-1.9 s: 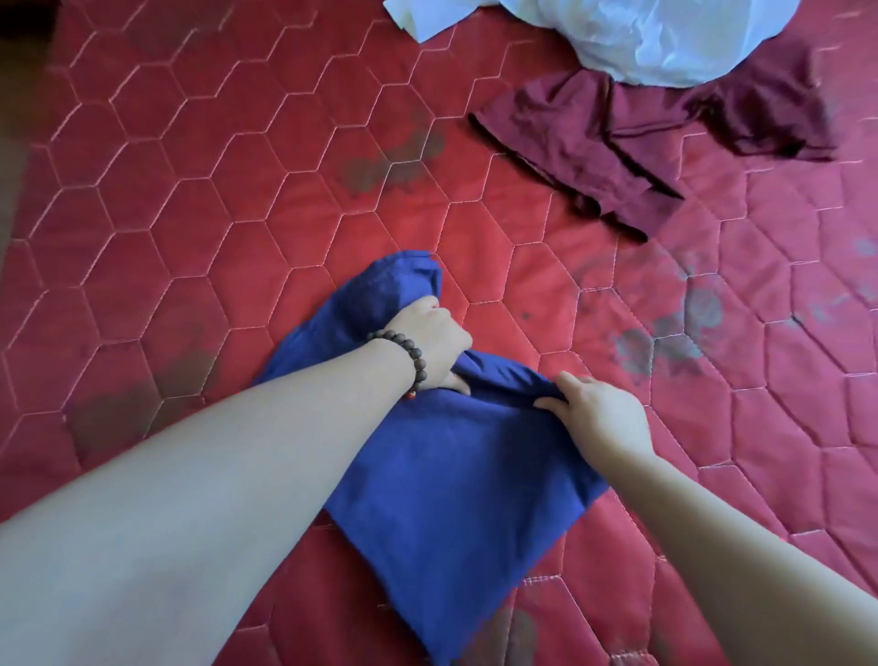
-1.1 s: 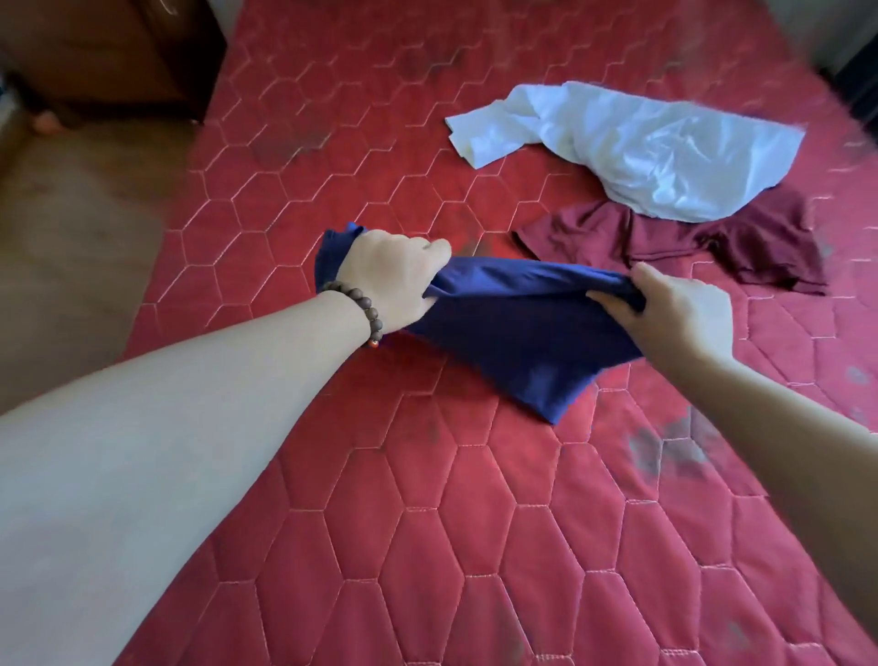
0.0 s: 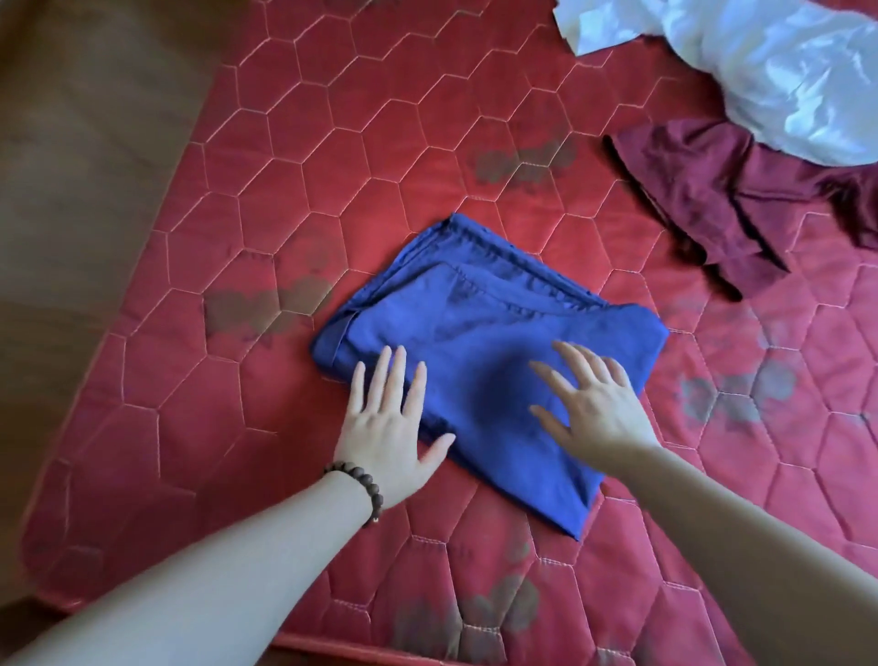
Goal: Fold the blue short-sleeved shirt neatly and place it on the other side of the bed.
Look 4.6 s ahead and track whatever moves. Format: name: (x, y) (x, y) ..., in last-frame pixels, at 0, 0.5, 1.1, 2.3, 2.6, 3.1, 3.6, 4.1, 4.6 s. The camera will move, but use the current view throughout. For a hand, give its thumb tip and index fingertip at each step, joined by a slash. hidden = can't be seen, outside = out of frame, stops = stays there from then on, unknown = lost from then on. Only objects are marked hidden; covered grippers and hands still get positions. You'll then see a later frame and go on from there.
blue short-sleeved shirt: (487, 357) (484, 382) (476, 383) (482, 376) (482, 376) (481, 386) (491, 363) (486, 367) (502, 367)
left hand: (448, 431)/(415, 364) (447, 397)/(382, 342) (448, 356)/(416, 301) (439, 365)/(421, 313) (438, 356)/(423, 310) (357, 403)/(415, 401) (394, 341)/(376, 364) (388, 336)/(377, 360) (437, 342)/(447, 309)
right hand: (534, 406)/(539, 367) (536, 346)/(553, 309) (478, 380)/(485, 333) (452, 429)/(460, 382) (538, 469)/(559, 424) (588, 439)/(524, 417) (559, 390)/(554, 399) (572, 382)/(567, 398) (453, 353)/(456, 314)

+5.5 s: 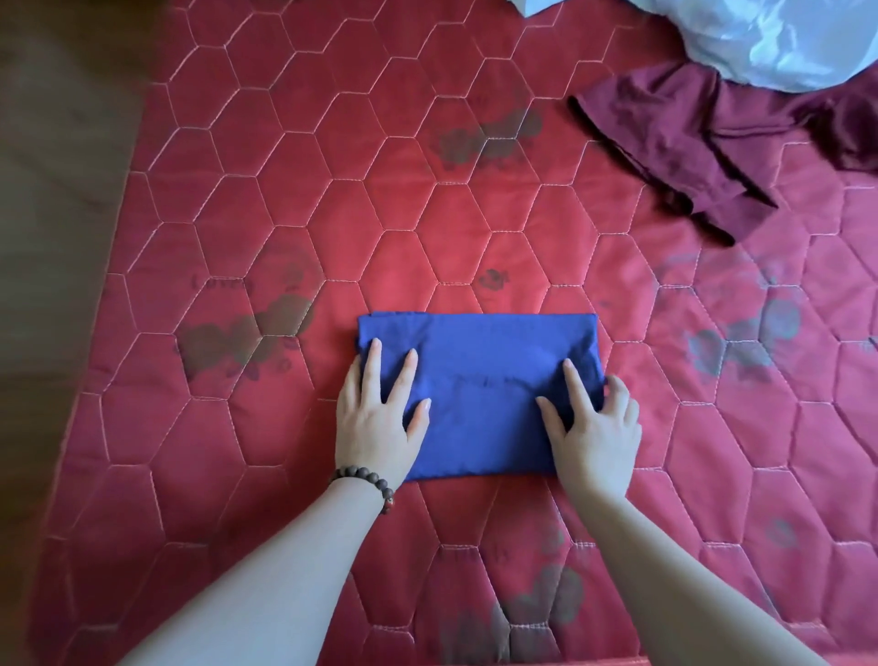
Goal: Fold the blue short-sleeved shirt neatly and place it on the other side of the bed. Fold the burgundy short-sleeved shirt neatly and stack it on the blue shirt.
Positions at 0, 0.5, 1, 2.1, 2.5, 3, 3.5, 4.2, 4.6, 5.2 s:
blue short-sleeved shirt: (480, 394) (618, 423) outside outside outside stops
burgundy short-sleeved shirt: (707, 130) (707, 130) (707, 130) (707, 130) (707, 130) (707, 130) (737, 180) (639, 278) (627, 271) (688, 252)
left hand: (419, 405)/(406, 360) (551, 438)/(535, 387) (820, 438)/(805, 391) outside/(857, 388) (853, 386)/(814, 344) (691, 344)/(629, 296) (677, 351)/(619, 322) (486, 408)/(493, 357) (682, 361)/(634, 283) (828, 140)/(836, 175)
right hand: (544, 402)/(569, 368) (667, 436)/(692, 398) outside outside outside (704, 240)/(723, 184) (687, 307)/(654, 280) (532, 432)/(512, 431) (740, 285)/(796, 241) (816, 219)/(799, 212)

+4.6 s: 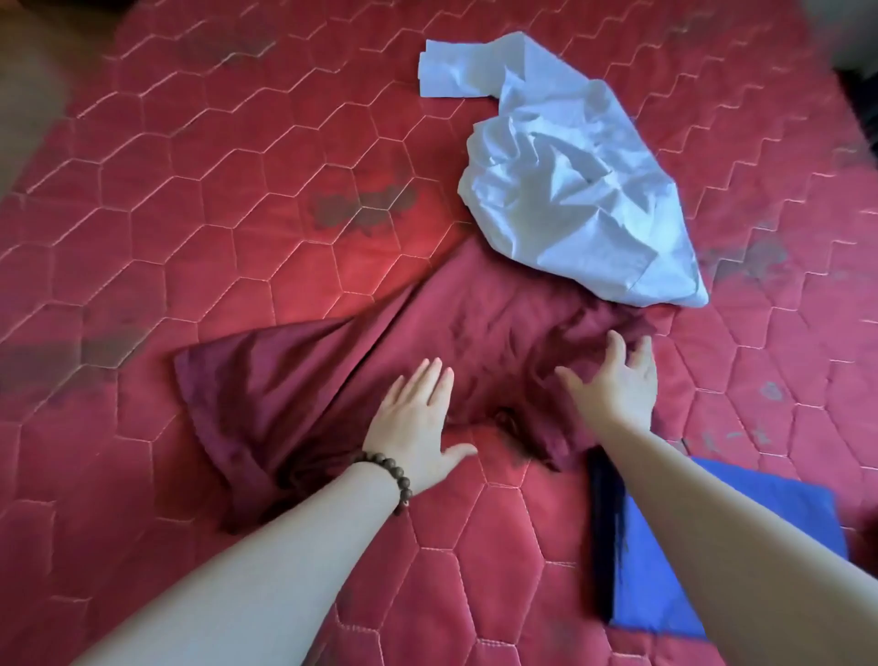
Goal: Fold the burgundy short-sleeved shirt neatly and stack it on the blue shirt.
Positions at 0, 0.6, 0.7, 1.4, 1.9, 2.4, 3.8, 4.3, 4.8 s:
burgundy short-sleeved shirt: (439, 343) (415, 335) (364, 320) hidden hidden hidden hidden hidden hidden
left hand: (479, 436)/(447, 355) (556, 251)/(556, 283) (560, 243)/(563, 261) unknown
right hand: (558, 369)/(613, 335) (550, 319)/(535, 311) (533, 299)/(510, 285) unknown

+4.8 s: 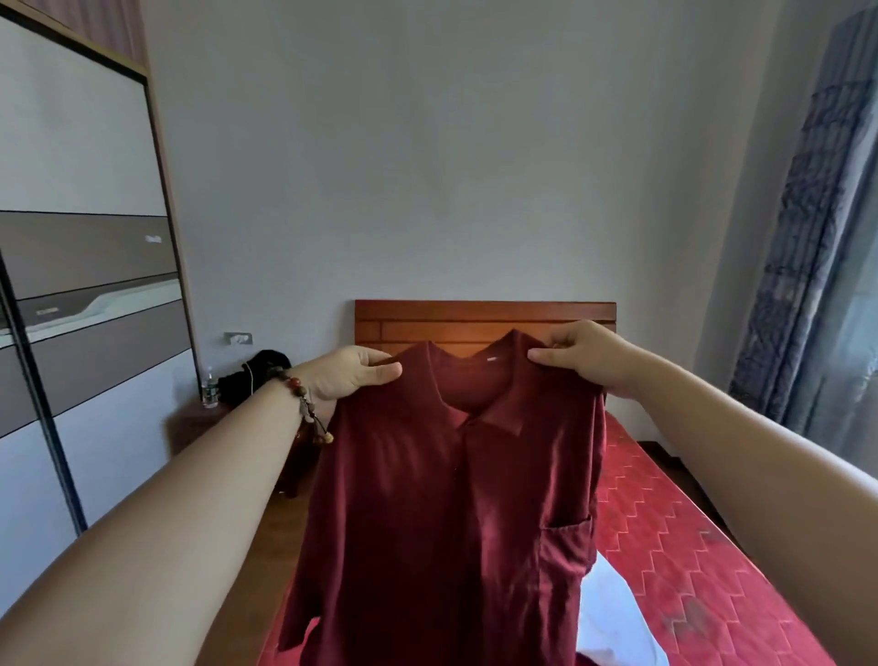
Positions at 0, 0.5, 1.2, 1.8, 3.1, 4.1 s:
burgundy short-sleeved shirt: (453, 515) (482, 496) (463, 495) (475, 489) (468, 488) (418, 490)
left hand: (415, 380)/(414, 381) (446, 344)/(439, 369) (493, 373)/(501, 358) (438, 416)/(447, 408) (423, 393)/(417, 396) (335, 518)/(324, 521)
right hand: (526, 358)/(549, 369) (504, 347)/(509, 355) (489, 365)/(480, 342) (504, 306)/(483, 305) (574, 325)/(557, 324) (549, 315)/(530, 316)

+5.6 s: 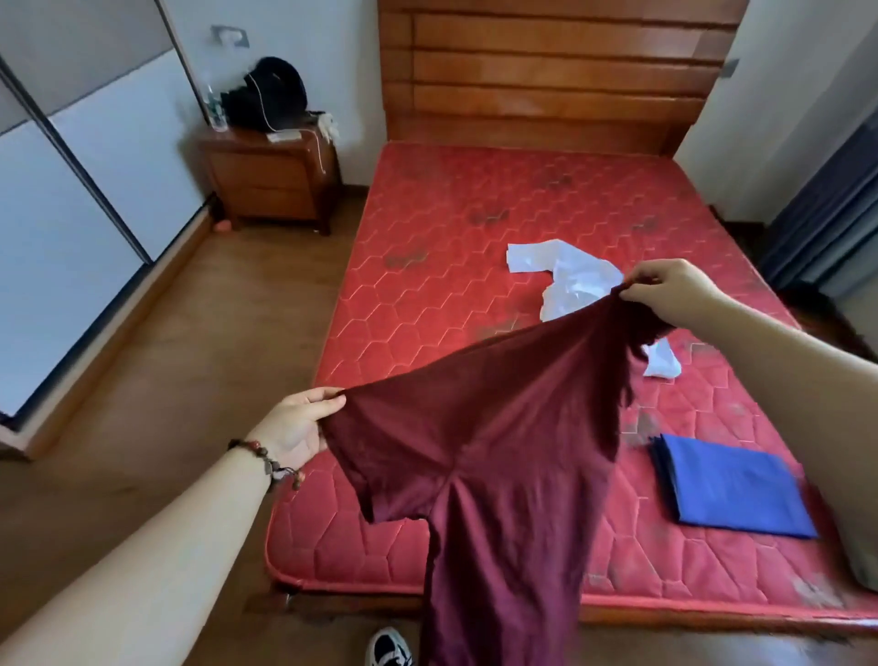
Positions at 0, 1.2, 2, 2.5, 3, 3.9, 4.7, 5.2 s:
burgundy short-sleeved shirt: (514, 460) (482, 445) stops
left hand: (344, 404)/(354, 398) (422, 359)/(412, 349) (456, 352)/(451, 342) (472, 359)/(455, 340) (472, 359)/(455, 341) (481, 437)/(475, 415) (479, 533)/(474, 503) (463, 581)/(436, 547)
right hand: (626, 294)/(619, 292) (488, 339)/(485, 325) (474, 348)/(469, 334) (493, 339)/(502, 325) (492, 355)/(493, 341) (489, 439)/(487, 416) (492, 527)/(494, 502) (535, 584)/(552, 555)

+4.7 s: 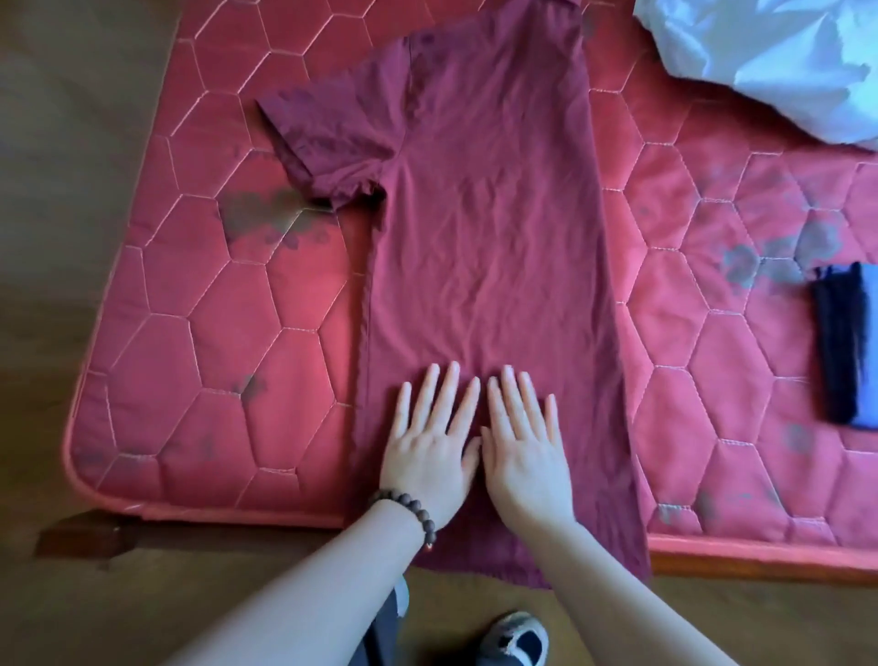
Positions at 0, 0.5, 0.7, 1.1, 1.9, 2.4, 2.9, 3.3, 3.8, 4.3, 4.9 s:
burgundy short-sleeved shirt: (487, 275) (487, 275) (487, 275) (487, 275) (499, 260) (503, 226) (509, 269) (503, 260) (509, 216) (509, 131) (509, 131)
left hand: (471, 435)/(465, 381) (435, 516)/(390, 455) (478, 441)/(451, 382) (460, 264)/(446, 215) (456, 261)/(435, 208) (453, 252)/(432, 197) (427, 241)/(425, 239) (413, 221)/(423, 177) unknown
right hand: (495, 426)/(503, 381) (566, 523)/(600, 472) (518, 455)/(537, 405) (480, 288)/(515, 246) (313, 126)/(279, 86) (388, 84)/(374, 68) (503, 136)/(481, 122) (492, 128)/(509, 131) (425, 74)/(448, 82) (405, 151)/(387, 128) (413, 153)/(397, 117)

